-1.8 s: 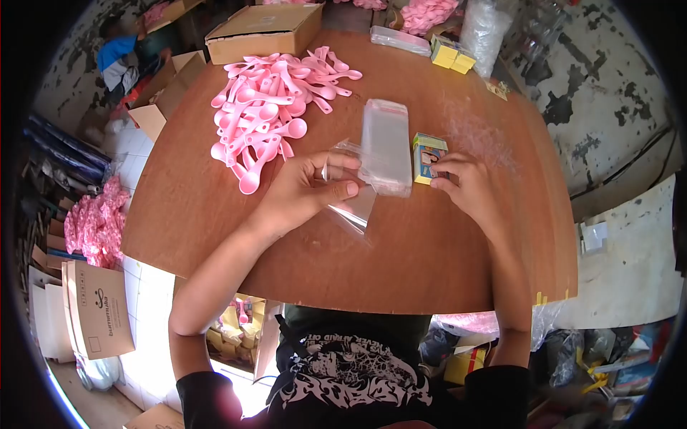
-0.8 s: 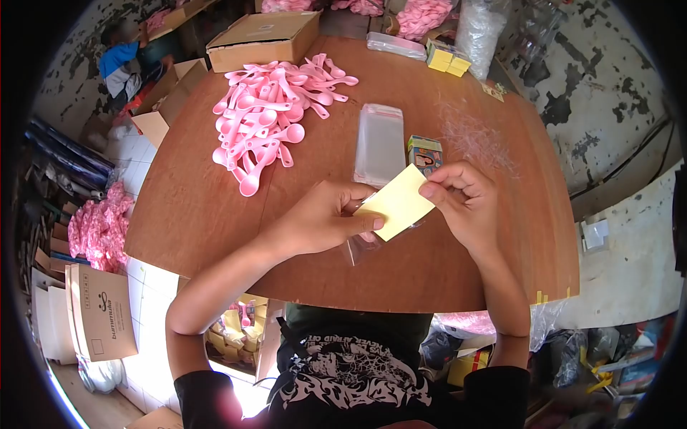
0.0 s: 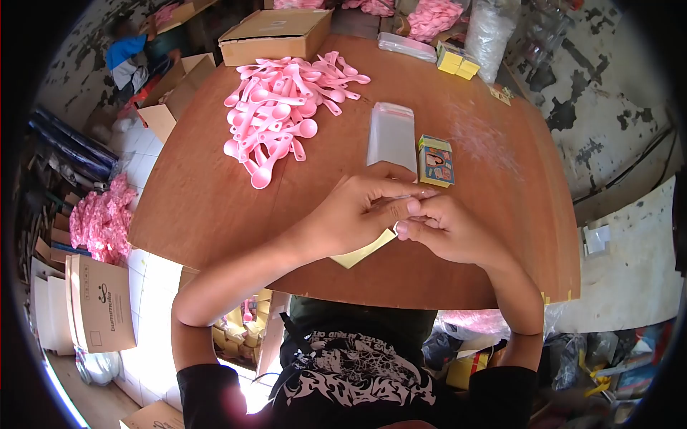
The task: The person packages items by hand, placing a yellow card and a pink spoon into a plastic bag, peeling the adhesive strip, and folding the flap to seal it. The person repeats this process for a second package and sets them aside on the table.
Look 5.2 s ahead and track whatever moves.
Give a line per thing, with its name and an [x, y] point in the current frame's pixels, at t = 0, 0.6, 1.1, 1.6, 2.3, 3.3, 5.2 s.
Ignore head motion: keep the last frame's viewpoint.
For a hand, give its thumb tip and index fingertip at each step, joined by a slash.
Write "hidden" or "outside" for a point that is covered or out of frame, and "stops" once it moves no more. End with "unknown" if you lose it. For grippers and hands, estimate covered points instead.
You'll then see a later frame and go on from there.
clear plastic bag: [381, 227] [354, 233] [353, 229] [348, 213] [362, 208] [363, 245] [373, 216]
yellow card: [363, 246] [334, 254] [334, 250] [333, 234] [354, 229] [350, 273] [365, 243]
pink plastic spoon: [297, 130] [294, 127] [318, 131] [394, 100] [368, 167] [360, 238] [373, 215]
left hand: [416, 205]/[427, 184] [367, 247]/[382, 228] [369, 238]/[383, 216] [364, 212]/[372, 190] [357, 174]/[375, 189] [370, 197]/[380, 186] [354, 172]/[366, 162]
right hand: [401, 225]/[391, 220] [312, 120]/[307, 112] [331, 134]/[329, 127] [403, 100]/[423, 62] [378, 158]/[388, 129] [386, 186]/[390, 171] [502, 139]/[503, 137]

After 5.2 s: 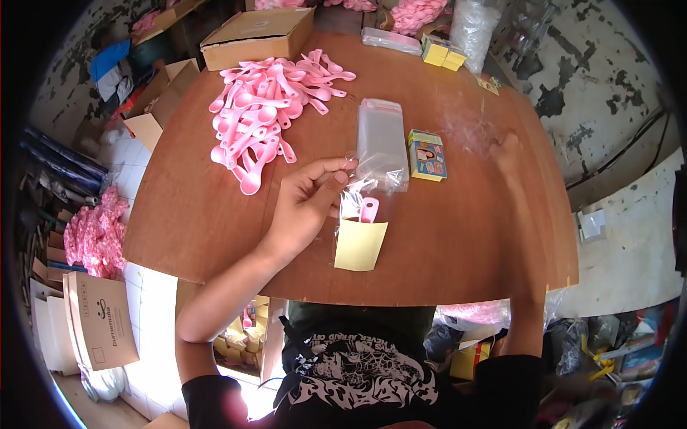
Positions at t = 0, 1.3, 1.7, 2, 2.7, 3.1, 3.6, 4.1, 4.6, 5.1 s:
clear plastic bag: [366, 217] [369, 227] [369, 229] [368, 230] [357, 253] [247, 329] hidden hidden hidden hidden
yellow card: [360, 245] [368, 238] [367, 239] [366, 241] [357, 267] [247, 341] hidden hidden hidden hidden
pink plastic spoon: [367, 217] [374, 207] [373, 208] [372, 210] [363, 234] hidden hidden hidden hidden hidden
clear plastic bag: hidden hidden hidden hidden hidden [379, 140] [379, 140] [380, 145] [378, 195] [356, 199]
left hand: [345, 173]/[356, 162] [350, 191]/[358, 185] [344, 196]/[356, 193] [339, 200]/[354, 194] [373, 255]/[373, 230] [261, 337]/[256, 318] [297, 359]/[306, 348] [343, 226]/[347, 214] [375, 190]/[378, 181] [363, 167]/[363, 170]
right hand: [493, 129]/[494, 128] [398, 198]/[387, 193] [397, 202]/[385, 198] [398, 202]/[386, 200] [383, 246]/[379, 226] [401, 192]/[400, 186] [393, 163]/[392, 163] [397, 158]/[395, 159] [436, 171]/[436, 161] [438, 164]/[438, 160]

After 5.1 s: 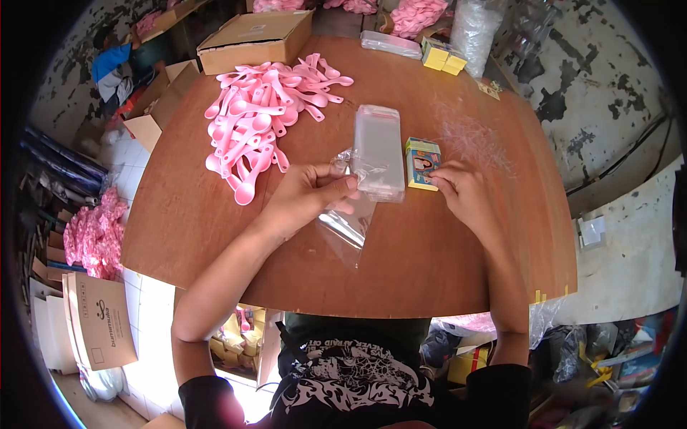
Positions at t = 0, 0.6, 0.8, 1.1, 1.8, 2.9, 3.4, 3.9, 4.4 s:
clear plastic bag: [349, 212] [348, 214] [358, 244] [346, 255] [367, 239] [345, 249] [339, 238] [332, 223] [343, 233]
yellow card: [425, 167] [436, 164] [417, 177] [402, 200] [389, 225] [323, 264] [322, 253] [324, 237] [333, 249]
pink plastic spoon: [335, 82] [335, 82] [335, 82] [335, 82] [335, 82] [335, 82] [332, 73] [405, 95] [398, 152]
left hand: [356, 180]/[357, 182] [353, 187]/[354, 187] [374, 216]/[376, 215] [377, 218]/[378, 216] [410, 208]/[405, 205] [359, 260]/[370, 230] [357, 244]/[373, 205] [352, 220]/[358, 195] [363, 230]/[371, 202]
right hand: [435, 175]/[435, 170] [456, 170]/[459, 167] [449, 175]/[449, 169] [432, 184]/[432, 175] [424, 213]/[416, 203] [397, 148]/[391, 142] [339, 76]/[334, 73] [394, 96]/[407, 70] [397, 148]/[425, 103]

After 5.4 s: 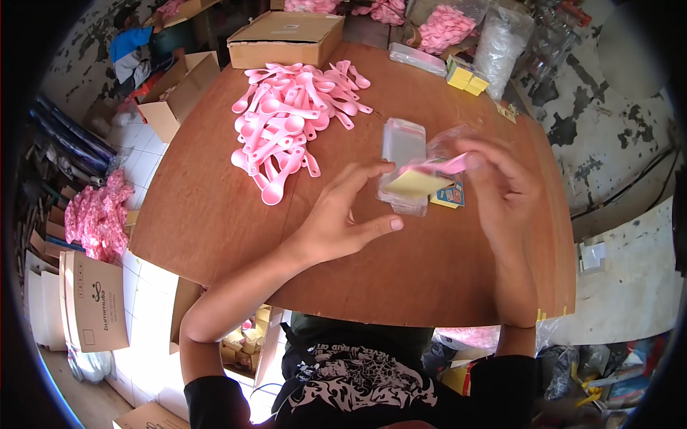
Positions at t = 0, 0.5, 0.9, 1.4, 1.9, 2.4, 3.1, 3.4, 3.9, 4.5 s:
clear plastic bag: [429, 169] [410, 221] [388, 254] [388, 256] [390, 263] [382, 276] [402, 231] [401, 228] [404, 233] [404, 242]
yellow card: [419, 183] [402, 248] [375, 275] [375, 278] [377, 286] [371, 292] [396, 255] [397, 250] [401, 249] [403, 248]
pink plastic spoon: [440, 167] [399, 216] [380, 246] [381, 247] [386, 256] [387, 246] [389, 231] [389, 226] [395, 219] [397, 218]
left hand: [398, 222]/[391, 178] [395, 209]/[396, 176] [393, 210]/[399, 208] [395, 206]/[401, 211] [402, 217]/[411, 215] [394, 234]/[408, 222] [388, 193]/[395, 184] [388, 191]/[395, 179] [395, 205]/[400, 197] [388, 209]/[397, 205]
right hand: [462, 153]/[455, 141] [446, 198]/[431, 178] [423, 227]/[413, 216] [423, 226]/[413, 216] [424, 227]/[415, 210] [422, 223]/[424, 221] [499, 166]/[495, 159] [454, 190]/[448, 175] [429, 211]/[424, 204] [432, 218]/[425, 215]

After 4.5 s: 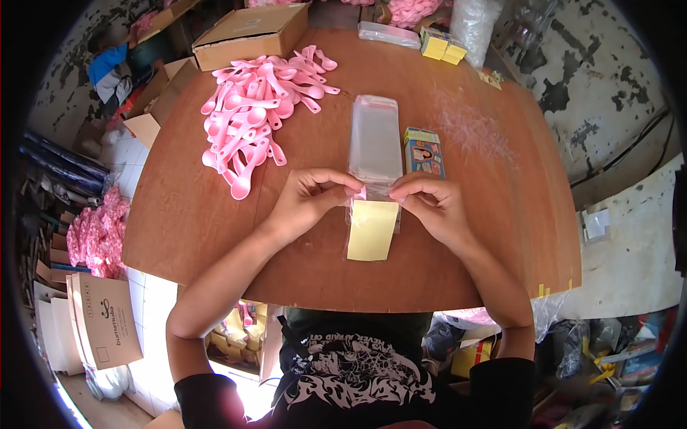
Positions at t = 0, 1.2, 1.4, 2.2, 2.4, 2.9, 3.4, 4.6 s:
clear plastic bag: [372, 223] [325, 329] [252, 332] hidden hidden hidden hidden hidden
yellow card: [371, 230] [323, 338] [247, 344] hidden hidden hidden hidden hidden
pink plastic spoon: [359, 197] [315, 311] hidden hidden hidden hidden hidden hidden
clear plastic bag: hidden [371, 140] [371, 140] [370, 142] [373, 150] [373, 199] [342, 200] [339, 235]
yellow card: [425, 157] [425, 157] [425, 157] [425, 157] [425, 157] [425, 157] [425, 159] [408, 187]
left hand: [350, 189]/[360, 183] [325, 334]/[335, 305] [260, 336]/[259, 313] [362, 251]/[375, 220] [375, 229]/[390, 191] [380, 209]/[387, 182] [361, 158]/[361, 143] [388, 200]/[392, 178]
right hand: [402, 194]/[393, 192] [384, 254]/[382, 234] [390, 181]/[392, 171] [389, 160]/[386, 157] [393, 150]/[391, 147] [402, 204]/[400, 200] [436, 177]/[435, 167] [437, 172]/[439, 165]

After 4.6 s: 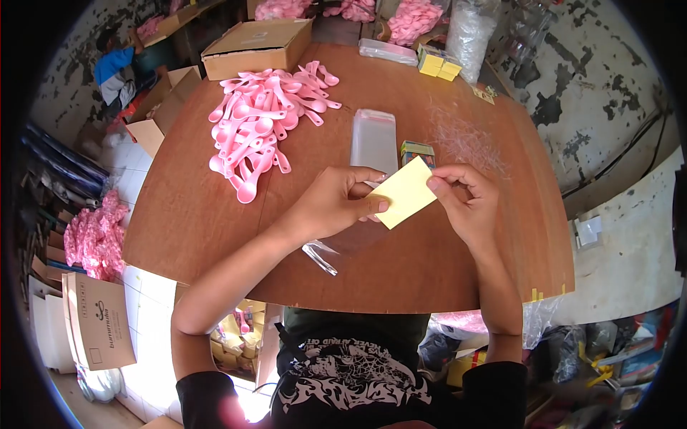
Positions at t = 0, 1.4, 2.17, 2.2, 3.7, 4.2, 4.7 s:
clear plastic bag: [341, 234] [351, 242] [327, 215] [326, 215] [375, 219] [392, 185] [354, 245]
yellow card: [404, 192] [335, 249] [316, 239] [316, 238] [365, 242] [388, 203] [344, 269]
pink plastic spoon: hidden hidden [301, 94] [301, 94] [381, 198] [380, 183] [345, 236]
left hand: [386, 203]/[390, 184] [398, 199]/[401, 190] [342, 235]/[350, 205] [343, 234]/[350, 204] [389, 226]/[388, 193] [370, 195]/[360, 151] [357, 191]/[366, 193]
right hand: [430, 178]/[432, 172] [378, 234]/[369, 225] [303, 99]/[303, 93] [301, 99]/[300, 93] [404, 168]/[401, 161] [413, 161]/[406, 151] [382, 206]/[373, 197]

